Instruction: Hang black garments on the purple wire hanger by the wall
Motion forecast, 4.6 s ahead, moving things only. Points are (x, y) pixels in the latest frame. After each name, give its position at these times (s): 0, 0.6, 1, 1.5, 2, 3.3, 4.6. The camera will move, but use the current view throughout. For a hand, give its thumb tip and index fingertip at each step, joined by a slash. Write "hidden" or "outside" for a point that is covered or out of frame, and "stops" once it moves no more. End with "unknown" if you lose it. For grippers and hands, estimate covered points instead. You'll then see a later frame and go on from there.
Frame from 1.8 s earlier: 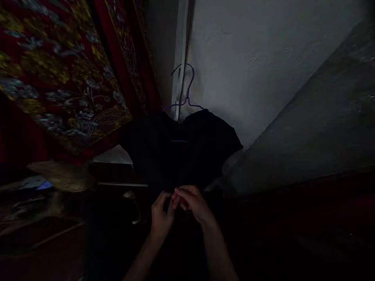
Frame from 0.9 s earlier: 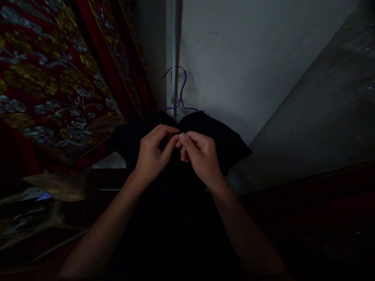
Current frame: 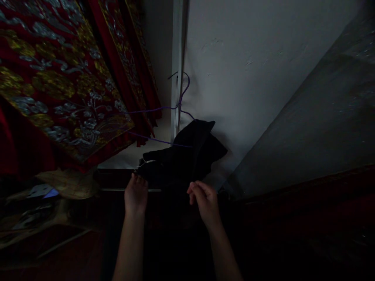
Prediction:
black short-sleeved garment: (179, 183) (180, 222) (192, 208) (175, 204) (178, 197) (182, 182) (138, 207)
purple wire hanger: (176, 121) (176, 121) (176, 121) (176, 121) (190, 125) (183, 114) (121, 159)
right hand: (190, 181)/(188, 193) (179, 185)/(172, 184) (194, 150)/(190, 151) (202, 146)/(199, 145) (208, 155)/(206, 158) (256, 129)/(235, 133) (190, 162)/(196, 174)

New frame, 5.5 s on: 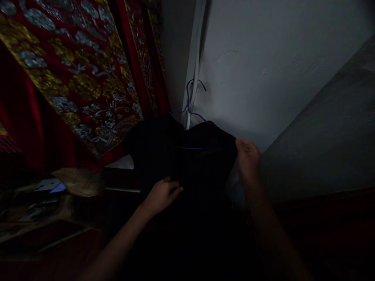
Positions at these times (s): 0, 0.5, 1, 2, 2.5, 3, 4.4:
black short-sleeved garment: (185, 183) (183, 181) (184, 175) (186, 180) (198, 175) (196, 193) (203, 228)
left hand: (181, 187)/(179, 192) (183, 199)/(188, 199) (187, 183)/(177, 182) (180, 142)/(175, 140) (186, 169)/(186, 151) (179, 136)/(174, 126) (191, 213)/(182, 218)
right hand: (233, 145)/(238, 143) (178, 205)/(179, 201) (182, 202)/(182, 207) (185, 143)/(185, 145) (259, 123)/(256, 130) unknown

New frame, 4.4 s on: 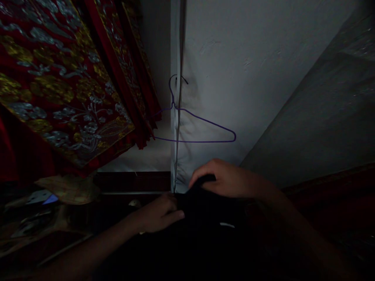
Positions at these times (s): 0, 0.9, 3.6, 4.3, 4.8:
black short-sleeved garment: (196, 226) (183, 196) (181, 168) (152, 220) (170, 194)
purple wire hanger: (178, 121) (178, 121) (140, 111) (154, 177) (190, 131)
left hand: (185, 212)/(177, 217) (133, 147)/(132, 150) (138, 124)/(143, 109) (180, 161)/(189, 160) (124, 148)/(134, 153)
right hand: (203, 183)/(193, 186) (205, 146)/(212, 153) (206, 149)/(191, 134) (183, 173)/(182, 146) (219, 164)/(227, 141)

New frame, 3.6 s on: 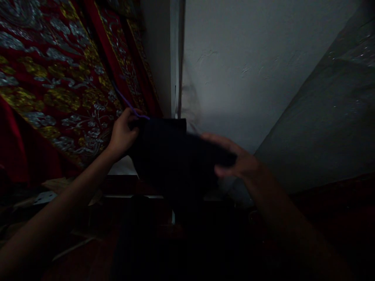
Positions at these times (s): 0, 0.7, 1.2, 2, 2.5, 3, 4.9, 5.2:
black short-sleeved garment: (179, 172) (149, 222) (169, 197) (169, 190) (158, 190) (182, 186) (176, 182) (174, 216)
purple wire hanger: (139, 117) (144, 181) (187, 137) (180, 127) stops
left hand: (139, 129)/(144, 114) (177, 165)/(185, 164) (125, 151)/(135, 156) (158, 207)/(151, 197) (140, 206)/(135, 201) (181, 208)/(180, 200) unknown
right hand: (200, 154)/(187, 139) (182, 177)/(180, 151) (218, 168)/(226, 145) (199, 184)/(195, 192) (182, 195)/(187, 210) (182, 197)/(187, 216) (185, 191)/(184, 201) (192, 193)/(192, 199)

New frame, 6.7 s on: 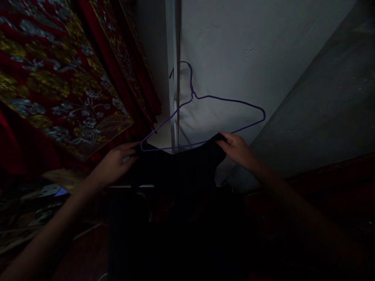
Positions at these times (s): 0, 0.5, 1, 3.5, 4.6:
black short-sleeved garment: (179, 195) (183, 193) (173, 191) (184, 172) (144, 192)
purple wire hanger: (196, 117) (196, 117) (190, 119) (180, 113) hidden
left hand: (140, 159)/(141, 161) (151, 131)/(157, 128) (149, 123)/(157, 117) (134, 124)/(137, 124) unknown
right hand: (216, 141)/(210, 142) (216, 146)/(209, 148) (204, 152)/(195, 149) (238, 122)/(226, 130) (194, 154)/(193, 140)

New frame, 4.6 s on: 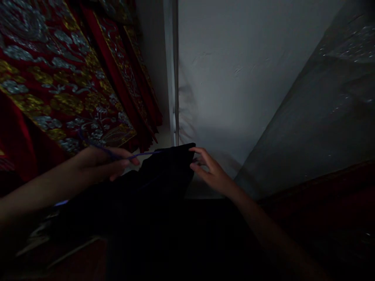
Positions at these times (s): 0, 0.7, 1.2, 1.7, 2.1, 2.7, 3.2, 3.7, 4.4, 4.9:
black short-sleeved garment: (144, 199) (169, 165) (174, 174) (166, 174) (164, 176) (173, 178) (173, 176) (173, 176) (166, 173) (171, 216)
right hand: (192, 163)/(191, 150) (228, 122)/(228, 133) (228, 133)/(229, 141) (178, 193)/(175, 204) (180, 195)/(180, 201) (180, 199)/(180, 208) (179, 157)/(180, 164) (174, 143)/(173, 151) (174, 178)/(175, 186) (173, 200)/(174, 188)

